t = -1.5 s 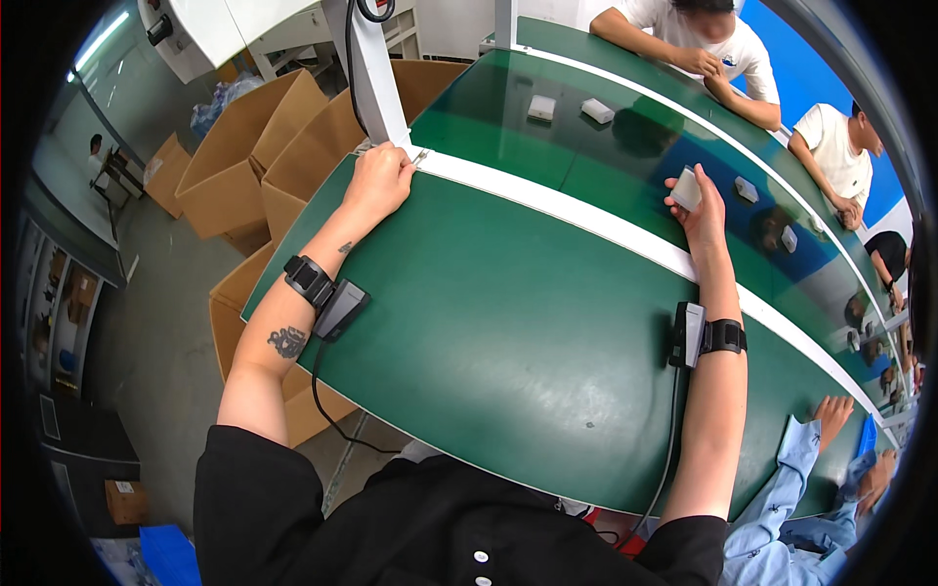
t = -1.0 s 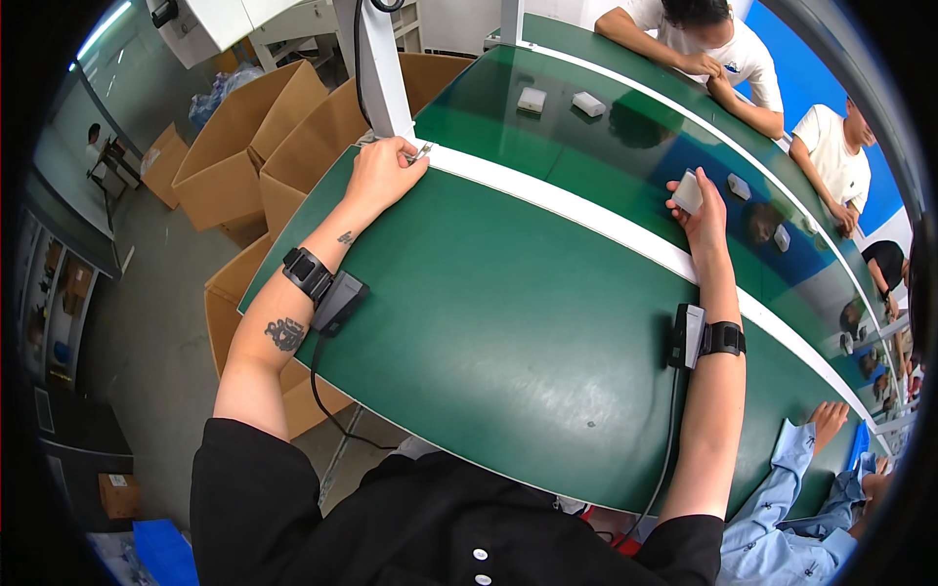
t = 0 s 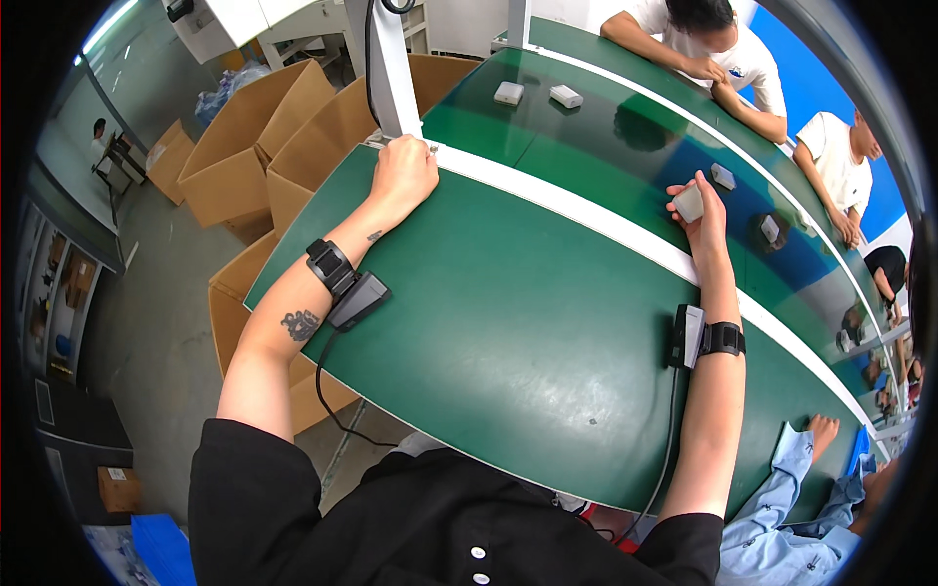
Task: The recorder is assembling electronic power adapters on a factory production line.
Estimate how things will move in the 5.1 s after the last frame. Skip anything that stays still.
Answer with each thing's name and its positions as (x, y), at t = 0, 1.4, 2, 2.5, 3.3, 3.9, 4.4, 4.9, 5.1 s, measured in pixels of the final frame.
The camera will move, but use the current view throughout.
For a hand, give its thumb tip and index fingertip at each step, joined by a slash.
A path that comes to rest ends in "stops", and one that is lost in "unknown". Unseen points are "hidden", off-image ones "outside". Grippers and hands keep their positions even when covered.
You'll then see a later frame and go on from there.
white power adapter: (689, 204) (665, 193) (665, 181) (563, 109) stops
metal tweezers: (431, 148) (436, 152) (438, 144) (443, 147) (457, 158) (477, 189) stops
white power adapter: (723, 176) (723, 176) (723, 176) (723, 176) (723, 176) (723, 176) (575, 66) (703, 3) (804, 41)
white power adapter: (769, 229) (769, 229) (769, 229) (769, 229) (769, 229) (685, 157) (605, 100) (701, 81) (779, 102)
left hand: (428, 156)/(423, 158) (434, 140)/(437, 137) (439, 151)/(438, 146) (440, 148)/(441, 143) (446, 174)/(452, 151) (463, 195)/(468, 185) (471, 199)/(477, 192) (461, 195)/(467, 186) (459, 196)/(464, 187)
right hand: (697, 171)/(688, 184) (663, 198)/(671, 199) (655, 200)/(663, 199) (648, 201)/(654, 204) (641, 203)/(646, 206) (684, 177)/(699, 159) (606, 118)/(616, 102) (745, 104)/(681, 74) (787, 121)/(729, 78)

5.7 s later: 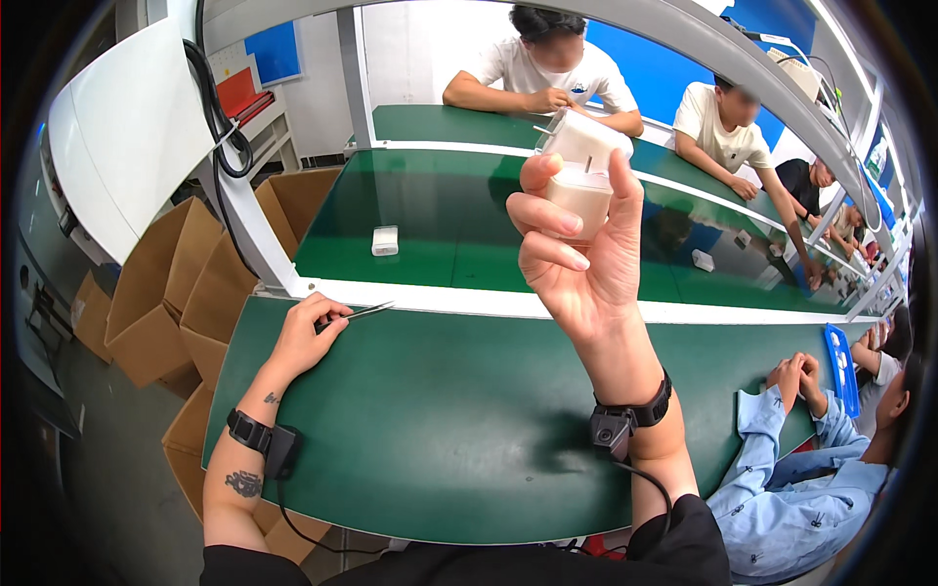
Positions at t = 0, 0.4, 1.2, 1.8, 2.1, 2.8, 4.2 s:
white power adapter: (586, 141) (585, 160) (508, 205) (490, 235) stops
white power adapter: (577, 204) (562, 211) (526, 225) stops
white power adapter: (702, 261) (702, 261) (702, 261) (702, 261) (660, 239) (583, 206) (448, 311)
right hand: (610, 161)/(554, 160) (582, 177)/(560, 159) (472, 268)/(525, 129) (528, 209)/(548, 170) (654, 245)/(670, 229) (598, 209)/(584, 202) (448, 330)/(441, 260)

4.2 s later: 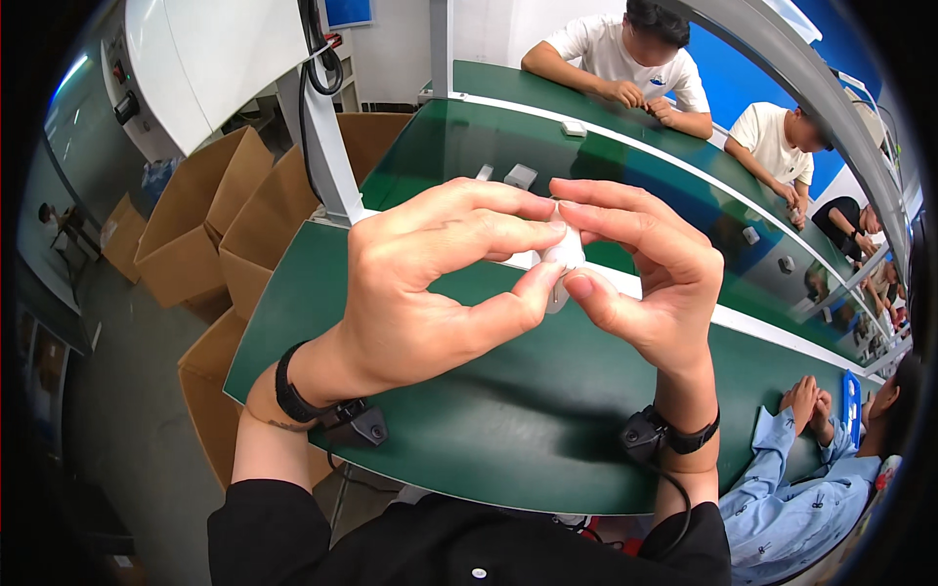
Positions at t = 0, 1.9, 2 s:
white power adapter: (561, 261) (548, 242) (560, 198)
left hand: (526, 265)/(548, 232) (520, 241)/(534, 209) (508, 205)/(511, 174)
right hand: (559, 279)/(571, 209) (560, 231)/(563, 205) (579, 197)/(586, 179)

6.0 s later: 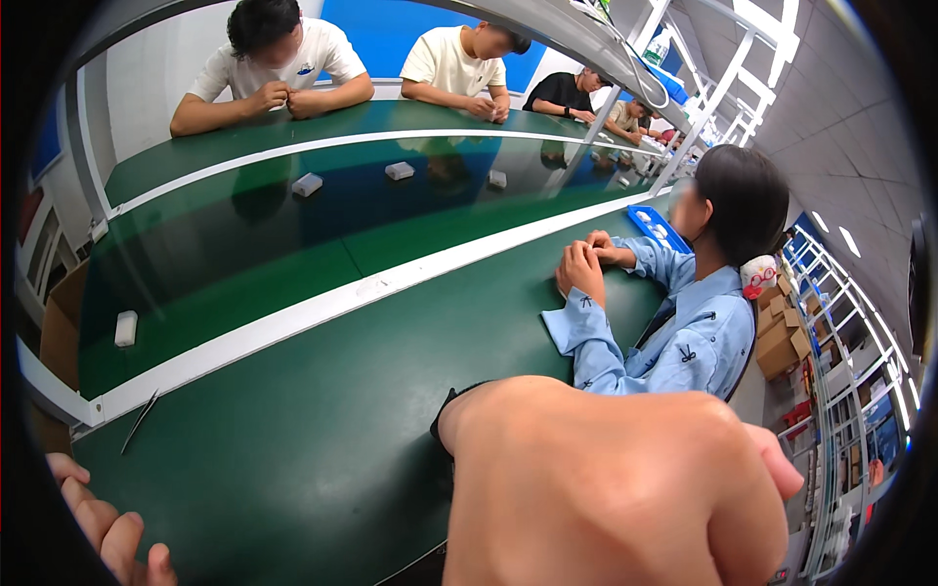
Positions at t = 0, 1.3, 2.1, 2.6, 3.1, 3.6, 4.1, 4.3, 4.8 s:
white power adapter: (306, 185) (306, 185) (306, 185) (306, 185) (310, 162) (327, 215) (277, 321) (269, 316) (309, 376)
white power adapter: (399, 171) (399, 171) (399, 171) (399, 171) (399, 171) (314, 216) (265, 315) (261, 311) (337, 370)
right hand: (605, 250)/(618, 244) (703, 463)/(698, 455) (205, 328)/(227, 319) (198, 411)/(182, 397) (186, 413)/(165, 392) (193, 427)/(173, 407) (215, 502)/(171, 475) (217, 501)/(173, 472) (201, 483)/(170, 474)

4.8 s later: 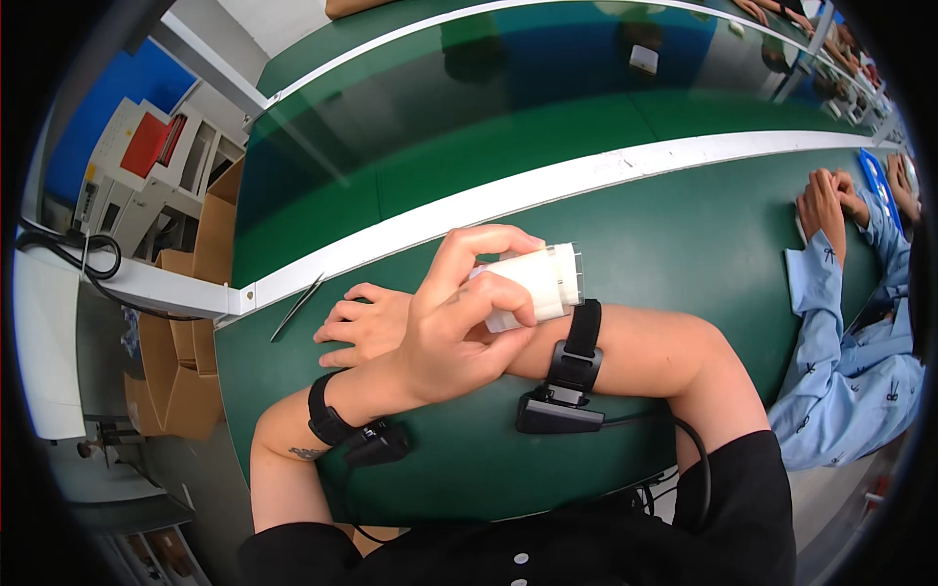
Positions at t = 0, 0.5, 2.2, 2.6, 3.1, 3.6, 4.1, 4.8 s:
white power adapter: (528, 287) (525, 276) (365, 177) (335, 162) (301, 187) stops
white power adapter: (563, 274) (556, 272) (418, 174) (378, 159) (295, 198) (226, 240) stops
white power adapter: (643, 59) (643, 59) (643, 59) (643, 59) (542, 63) (554, 128) (516, 259) (552, 306)
left hand: (528, 311)/(521, 307) (536, 305)/(516, 275) (420, 193)/(402, 152) (346, 167)/(341, 139) (547, 81)/(526, 52) (511, 112)/(549, 107) (485, 237)/(532, 200) (540, 300)/(544, 252)
right hand: (360, 369)/(325, 360) (356, 371)/(324, 362) (375, 392)/(324, 354) (371, 390)/(328, 348) (371, 388)/(326, 340) (363, 398)/(335, 374) (383, 427)/(339, 410) (384, 424)/(331, 398)

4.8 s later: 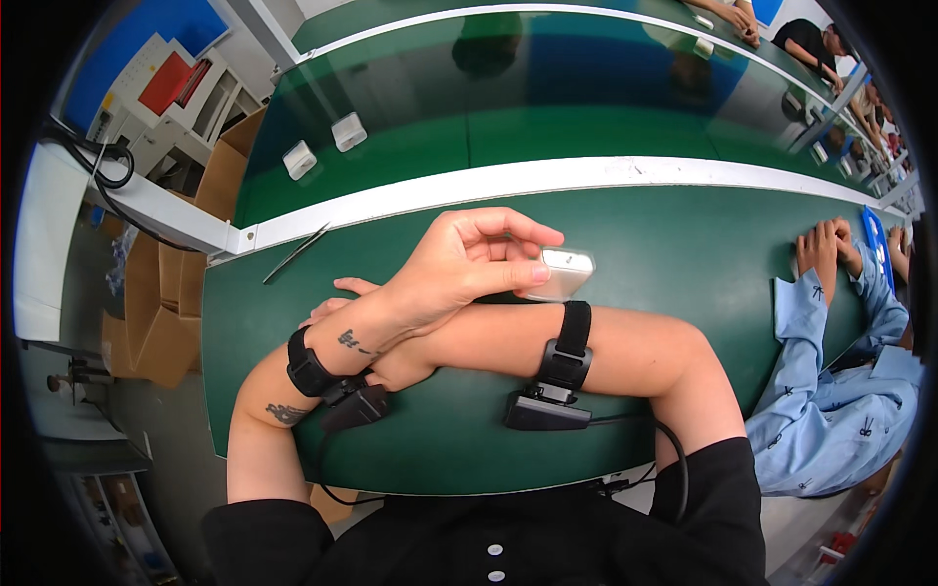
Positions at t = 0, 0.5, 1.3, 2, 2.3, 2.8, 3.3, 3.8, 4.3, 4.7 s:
white power adapter: (557, 274) (585, 279) (565, 303) (510, 205) (535, 240) (534, 234) (385, 125) stops
left hand: (541, 275)/(550, 232) (526, 296)/(560, 251) (535, 337)/(564, 266) (455, 190)/(523, 229) (511, 243)/(532, 210) (518, 271)/(514, 192) (517, 251)/(536, 244) (509, 241)/(525, 254) (521, 273)/(512, 297) (520, 252)/(524, 276)
right hand: (362, 386)/(313, 351) (362, 387)/(309, 353) (355, 394)/(308, 354) (358, 394)/(308, 352) (360, 395)/(312, 349) (364, 393)/(313, 349) (370, 390)/(317, 345) (371, 389)/(315, 347) (371, 386)/(317, 334) (373, 380)/(320, 329)

